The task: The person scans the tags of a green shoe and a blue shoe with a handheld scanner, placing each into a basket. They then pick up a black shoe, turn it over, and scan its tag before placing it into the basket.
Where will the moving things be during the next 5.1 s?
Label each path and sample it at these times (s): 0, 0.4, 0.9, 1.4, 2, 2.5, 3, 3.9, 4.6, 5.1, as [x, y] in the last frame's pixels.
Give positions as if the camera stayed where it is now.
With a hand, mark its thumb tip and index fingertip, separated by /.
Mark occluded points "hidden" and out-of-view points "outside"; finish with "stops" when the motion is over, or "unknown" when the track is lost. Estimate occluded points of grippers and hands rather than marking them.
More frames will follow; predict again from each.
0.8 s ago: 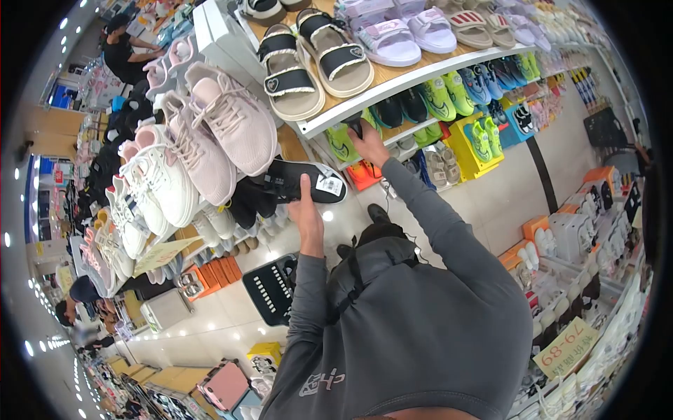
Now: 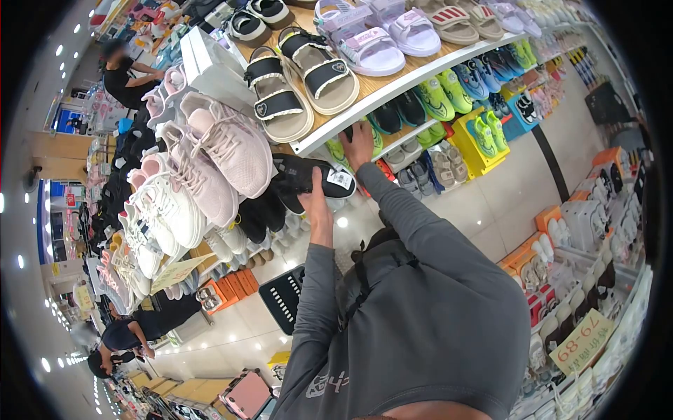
black sneaker with white sole: [312, 176] [315, 176] [317, 174] [322, 193] [329, 216] [329, 221] [321, 227] [307, 228] [303, 238] [305, 239]
left hand: [317, 170]/[308, 168] [322, 170]/[310, 166] [329, 171]/[316, 166] [334, 201]/[328, 192] [339, 233]/[323, 216] [340, 242]/[307, 220] [314, 249]/[288, 221] [293, 238]/[283, 220] [297, 243]/[281, 227] [298, 245]/[283, 230]
right hand: [342, 133]/[351, 123] [346, 138]/[355, 123] [337, 160]/[333, 167] [335, 195]/[328, 190] [337, 225]/[329, 210] [340, 231]/[330, 221] [335, 239]/[326, 224] [328, 256]/[318, 224] [329, 257]/[309, 217] [331, 255]/[309, 218]

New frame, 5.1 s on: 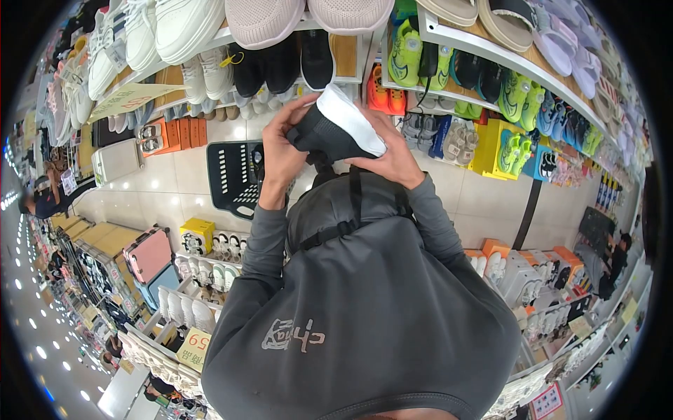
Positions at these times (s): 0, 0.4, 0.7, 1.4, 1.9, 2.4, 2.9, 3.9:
black sneaker with white sole: [335, 126] [337, 113] [329, 115] [315, 125] [314, 125] [323, 117] [323, 113] [317, 112]
left hand: [324, 129]/[317, 100] [312, 125]/[312, 120] [315, 121]/[316, 113] [269, 113]/[287, 105] [264, 120]/[280, 112] [299, 134]/[294, 113] [309, 137]/[302, 118] [299, 133]/[296, 120]
right hand: [351, 163]/[357, 105] [345, 156]/[355, 109] [340, 153]/[353, 101] [348, 179]/[347, 116] [349, 166]/[348, 118] [356, 155]/[358, 115] [356, 149]/[360, 112] [353, 147]/[354, 112]

